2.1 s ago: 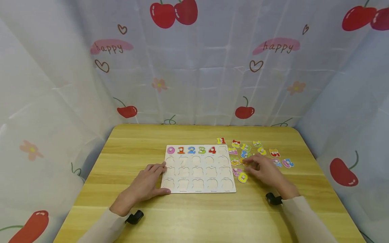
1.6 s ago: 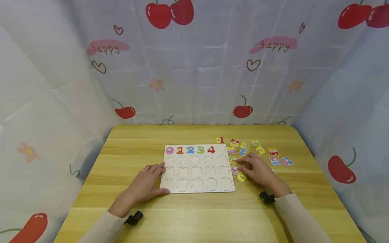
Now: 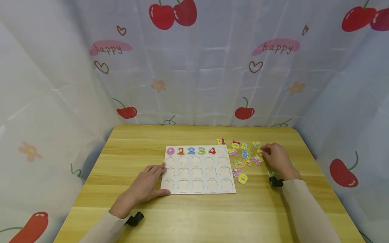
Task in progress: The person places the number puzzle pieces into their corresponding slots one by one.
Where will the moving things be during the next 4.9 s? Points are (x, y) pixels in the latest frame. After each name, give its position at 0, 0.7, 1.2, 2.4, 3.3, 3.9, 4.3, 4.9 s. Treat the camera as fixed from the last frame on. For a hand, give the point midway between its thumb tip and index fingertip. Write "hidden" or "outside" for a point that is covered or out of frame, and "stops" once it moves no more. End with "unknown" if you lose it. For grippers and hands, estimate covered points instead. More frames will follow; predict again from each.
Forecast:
yellow number 5 puzzle piece: (260, 151) (253, 146) (237, 146) (222, 150) stops
right hand: (263, 152) (257, 148) (236, 148) (223, 151) (226, 152) (240, 159) (249, 167) (253, 164)

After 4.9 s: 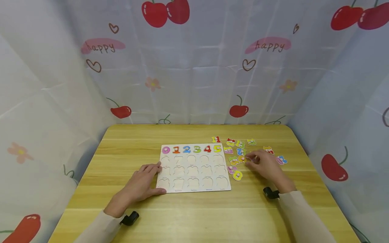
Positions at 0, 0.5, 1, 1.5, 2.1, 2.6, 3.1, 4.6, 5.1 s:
orange number 6 puzzle piece: (242, 159) (242, 159) (238, 155) (212, 153) (175, 160) (164, 161) stops
right hand: (247, 161) (243, 159) (241, 156) (215, 154) (177, 159) (165, 159) (167, 160) (233, 170) (231, 168)

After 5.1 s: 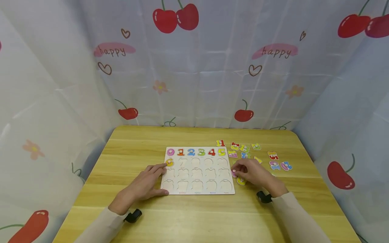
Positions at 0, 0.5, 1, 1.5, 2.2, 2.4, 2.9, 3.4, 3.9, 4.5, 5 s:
pink number 7 puzzle piece: (235, 173) (235, 172) (232, 165) (215, 164) (185, 161) stops
right hand: (235, 172) (236, 171) (236, 166) (218, 164) (187, 161) (185, 162) (184, 162) (185, 162) (184, 163) (192, 163) (221, 167)

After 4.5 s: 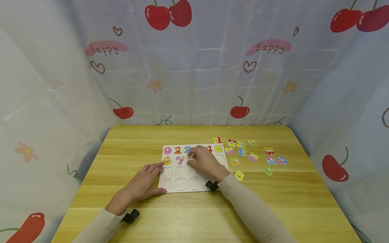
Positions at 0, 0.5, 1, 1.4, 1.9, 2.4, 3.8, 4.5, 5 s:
yellow number 8 puzzle piece: (239, 175) (239, 176) (239, 176) (238, 176) (233, 172) (215, 166) (192, 159) stops
right hand: (190, 160) (219, 164) (239, 175) (240, 176) (236, 173) (218, 168) (194, 160) (194, 160) (201, 160)

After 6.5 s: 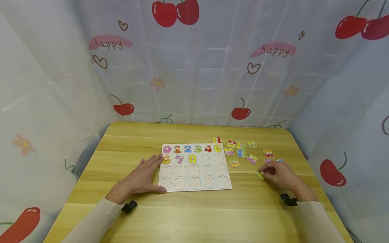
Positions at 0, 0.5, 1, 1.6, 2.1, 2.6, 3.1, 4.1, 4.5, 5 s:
green number 9 puzzle piece: (261, 175) (249, 171) (228, 163) (206, 160) stops
right hand: (262, 174) (250, 172) (230, 164) (208, 160) (205, 159) (206, 160) (208, 161) (255, 157) (267, 163) (270, 164)

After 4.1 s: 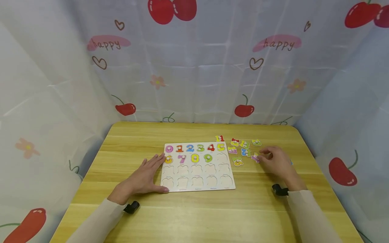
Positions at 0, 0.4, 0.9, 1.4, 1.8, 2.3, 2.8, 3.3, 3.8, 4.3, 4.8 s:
blue number 10 puzzle piece: hidden hidden (273, 163) (266, 163) (253, 161) (236, 158) (221, 158) stops
right hand: (260, 156) (272, 162) (275, 162) (268, 162) (256, 161) (239, 158) (224, 159) (222, 158) (222, 158) (223, 155) (222, 140)

